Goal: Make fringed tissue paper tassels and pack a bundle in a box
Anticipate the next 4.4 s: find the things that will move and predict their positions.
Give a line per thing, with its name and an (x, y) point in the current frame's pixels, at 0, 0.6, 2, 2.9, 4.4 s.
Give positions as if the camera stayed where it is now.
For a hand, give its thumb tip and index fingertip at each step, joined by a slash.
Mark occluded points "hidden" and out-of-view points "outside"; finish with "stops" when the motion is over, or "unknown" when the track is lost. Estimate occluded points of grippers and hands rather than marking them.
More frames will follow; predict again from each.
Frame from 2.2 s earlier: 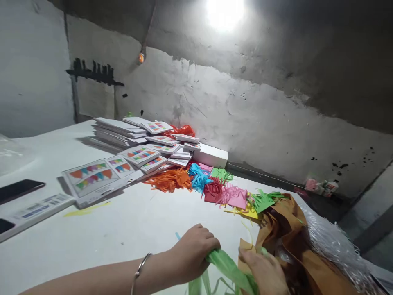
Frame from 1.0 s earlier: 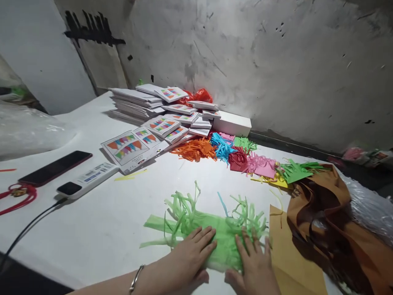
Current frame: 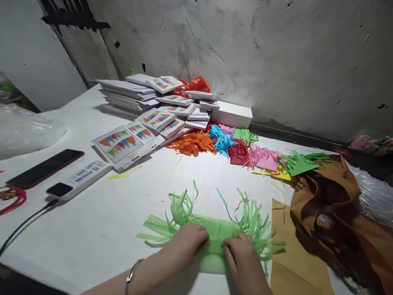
left hand: (204, 241)/(203, 250) (206, 228)/(204, 236) (206, 225)/(203, 228) (205, 230)/(203, 237) (220, 129)/(219, 128)
right hand: (230, 244)/(225, 252) (234, 239)/(225, 233) (221, 234)/(219, 245) (232, 237)/(227, 244) (269, 184)/(266, 187)

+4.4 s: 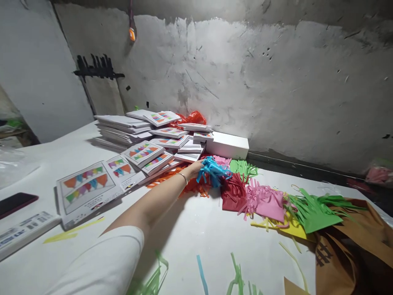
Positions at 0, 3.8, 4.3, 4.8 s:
blue fringed tissue bundle: (212, 170) (209, 182) stops
pink fringed tissue bundle: (265, 202) (264, 149) (266, 198) (266, 198)
left hand: (213, 163)/(213, 162) (265, 170)/(263, 165) outside outside

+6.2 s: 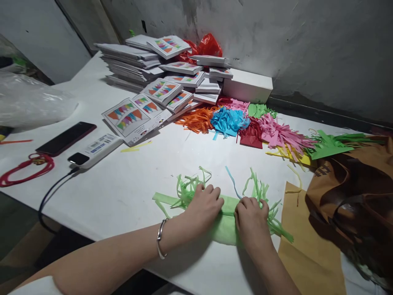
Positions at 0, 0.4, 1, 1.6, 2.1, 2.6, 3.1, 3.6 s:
green fringed tissue paper tassel: (227, 211) (225, 209) (248, 195) (232, 174) (346, 138) (299, 239) (306, 250) (285, 246)
green fringed tissue paper sheet: (225, 232) (225, 232) (230, 229) (233, 219) (224, 204) (223, 240) stops
left hand: (215, 209)/(215, 212) (219, 207)/(216, 211) (222, 221)/(223, 218) (228, 230)/(235, 223) (215, 217)/(219, 210) outside/(352, 283) outside/(349, 278) (313, 260)/(304, 268)
right hand: (241, 210)/(236, 214) (232, 214)/(230, 220) (282, 200)/(280, 198) (255, 150)/(250, 153) outside outside/(365, 278) outside (353, 289)/(330, 278)

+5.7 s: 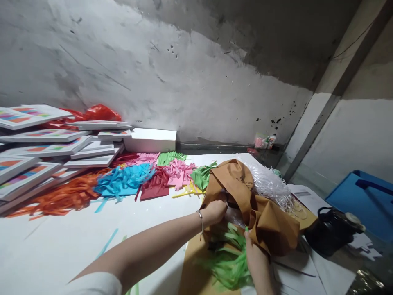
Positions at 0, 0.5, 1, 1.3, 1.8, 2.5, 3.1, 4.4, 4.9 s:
green fringed tissue paper tassel: hidden (225, 266) outside outside outside outside outside outside outside
left hand: (229, 214)/(228, 209) (227, 213)/(224, 214) outside outside unknown

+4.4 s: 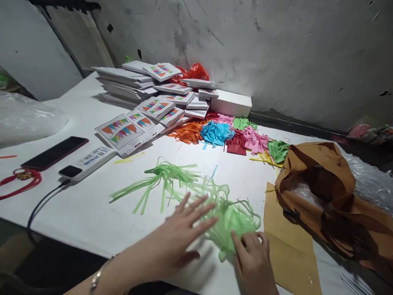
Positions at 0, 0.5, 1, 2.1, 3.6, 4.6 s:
green fringed tissue paper sheet: (230, 223) (222, 224) (225, 230) (217, 230) (220, 229) (216, 228)
left hand: (195, 240)/(217, 216) (203, 220)/(222, 212) (208, 224)/(220, 217) (200, 250)/(220, 233) (211, 227)/(215, 222) (211, 222)/(210, 220)
right hand: (243, 246)/(232, 234) (216, 263)/(207, 243) unknown

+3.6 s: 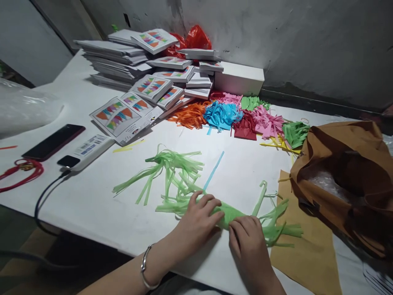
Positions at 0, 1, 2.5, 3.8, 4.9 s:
green fringed tissue paper sheet: (227, 216) (223, 215) (220, 222) (236, 237) hidden
left hand: (217, 219)/(221, 214) (217, 214)/(216, 211) (214, 216)/(214, 223) (240, 241)/(234, 240) (325, 187)/(319, 191)
right hand: (232, 227)/(227, 229) (232, 223)/(227, 228) (229, 226)/(224, 231) (248, 238)/(240, 234) unknown

